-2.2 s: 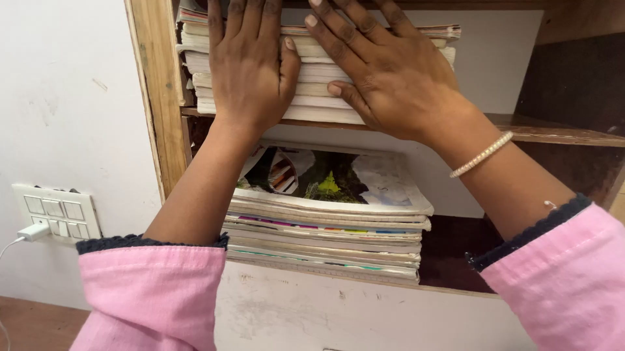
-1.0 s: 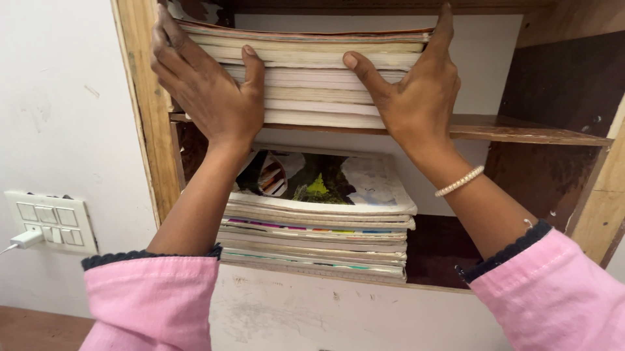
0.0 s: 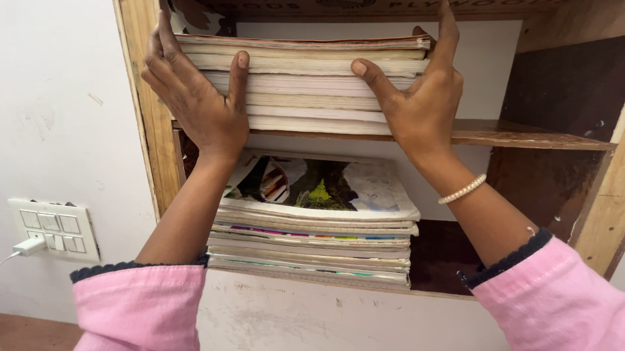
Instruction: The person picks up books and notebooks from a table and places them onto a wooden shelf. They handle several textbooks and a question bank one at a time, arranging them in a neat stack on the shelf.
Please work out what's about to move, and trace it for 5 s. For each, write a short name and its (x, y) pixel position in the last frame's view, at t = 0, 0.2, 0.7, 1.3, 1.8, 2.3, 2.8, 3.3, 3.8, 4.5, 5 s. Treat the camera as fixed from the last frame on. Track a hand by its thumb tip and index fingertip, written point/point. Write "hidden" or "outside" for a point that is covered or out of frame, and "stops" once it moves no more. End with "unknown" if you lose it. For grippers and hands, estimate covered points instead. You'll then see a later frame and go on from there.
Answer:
left hand: (245, 63)/(163, 26) (246, 62)/(166, 28) (247, 67)/(157, 35) (245, 63)/(177, 26) (243, 60)/(179, 28) (243, 63)/(166, 27) (258, 81)/(222, 24) (258, 82)/(228, 28) (303, 176)/(276, 136) outside outside
right hand: (354, 68)/(441, 8) (360, 64)/(439, 15) (361, 65)/(433, 29) (376, 67)/(429, 10) (405, 32)/(404, 27) (410, 33)/(410, 22) (384, 56)/outside (369, 74)/(396, 20) (387, 214)/(396, 170) outside outside

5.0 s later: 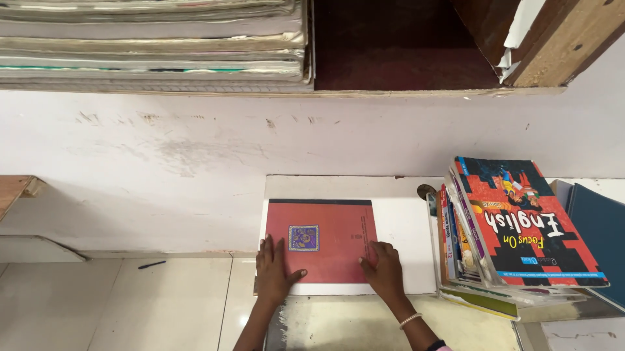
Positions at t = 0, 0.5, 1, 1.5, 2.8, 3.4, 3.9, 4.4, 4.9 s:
red notebook with purple emblem: (321, 242) (321, 241) (322, 241) (319, 244) (293, 275) (340, 246) hidden hidden hidden
left hand: (306, 271)/(279, 238) (303, 275)/(271, 238) (284, 268)/(262, 248) (282, 276)/(262, 256) (302, 284)/(294, 242) (226, 258)/(211, 192) unknown
right hand: (360, 258)/(370, 241) (357, 263)/(376, 239) (369, 254)/(374, 237) (360, 270)/(372, 242) (350, 264)/(362, 250) (407, 213)/(423, 193) outside unknown

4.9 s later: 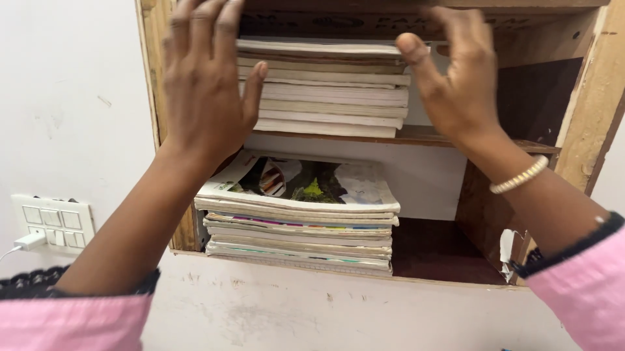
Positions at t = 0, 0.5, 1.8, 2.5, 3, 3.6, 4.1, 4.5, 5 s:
red notebook with purple emblem: (317, 46) (303, 49) (299, 49) (301, 46) (301, 48) (302, 52) stops
left hand: (255, 66)/(226, 12) (267, 58)/(265, 43) (235, 46)/(168, 27) (234, 43)/(175, 23) (233, 44)/(175, 25) (260, 57)/(216, 7) (306, 95)/(289, 38) (309, 102)/(296, 47) (302, 102)/(282, 46)
right hand: (409, 47)/(428, 26) (396, 33)/(372, 57) (389, 52)/(382, 69) (412, 47)/(390, 66) (403, 50)/(381, 73) (384, 62)/(424, 26) (332, 112)/(356, 49) (336, 112)/(351, 54) (333, 120)/(359, 53)

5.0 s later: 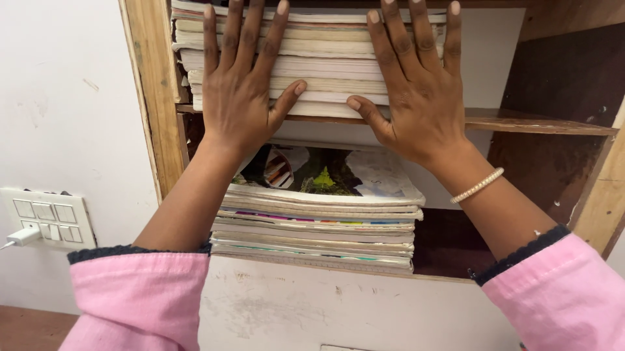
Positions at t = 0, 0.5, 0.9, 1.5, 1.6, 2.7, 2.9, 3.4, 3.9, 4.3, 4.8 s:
left hand: (309, 78)/(284, 10) (297, 85)/(271, 19) (294, 85)/(271, 29) (329, 102)/(303, 47) (344, 110)/(317, 53) outside outside outside outside/(506, 350) outside/(510, 344) outside
right hand: (344, 97)/(375, 14) (345, 105)/(381, 21) (361, 133)/(385, 50) (382, 158)/(391, 81) (390, 166)/(391, 99) outside outside outside outside outside outside

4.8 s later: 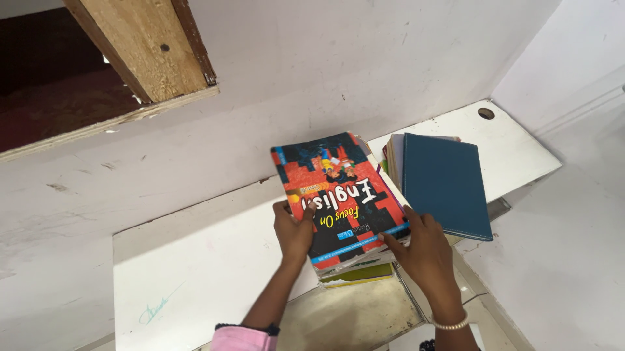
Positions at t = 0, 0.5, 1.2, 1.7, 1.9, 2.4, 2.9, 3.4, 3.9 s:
red and black Focus On English textbook: (338, 200) (329, 196) (332, 204) (314, 214) (316, 212) (317, 232) (351, 227) outside outside
left hand: (313, 202)/(294, 204) (313, 215)/(301, 221) (272, 209)/(257, 211) (319, 241)/(291, 228) (312, 247)/(288, 228) (288, 279)/(266, 232) (226, 330)/(224, 253) unknown
right hand: (381, 236)/(407, 208) (355, 237)/(393, 196) (367, 245)/(391, 212) (344, 271)/(362, 230) (361, 246)/(373, 224) (371, 246)/(383, 221) (371, 215)/(368, 192) unknown

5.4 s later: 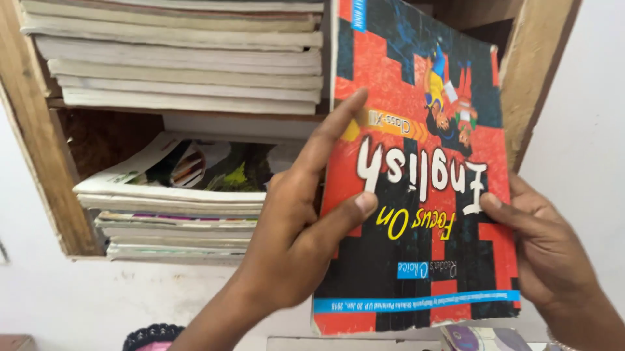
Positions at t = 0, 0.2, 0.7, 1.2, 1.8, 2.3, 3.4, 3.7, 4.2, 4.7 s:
red and black Focus On English textbook: (422, 168) (357, 214) (209, 232) (222, 177) (204, 166) (201, 163) (203, 161) (203, 161) (203, 161) hidden
left hand: (360, 204)/(346, 105) (329, 292)/(277, 208) (217, 288)/(140, 273) (236, 220)/(203, 196) (207, 190)/(173, 182) (185, 185)/(163, 160) (163, 184)/(135, 145) (197, 212)/(159, 183) (308, 288)/(280, 258) outside/(410, 350)
right hand: (485, 198)/(461, 170) (449, 218)/(430, 180) (342, 286)/(338, 220) (289, 219)/(285, 192) (273, 192)/(265, 180) (276, 201)/(285, 162) (272, 210)/(298, 167) (269, 236)/(313, 190) (320, 304)/(324, 268) outside

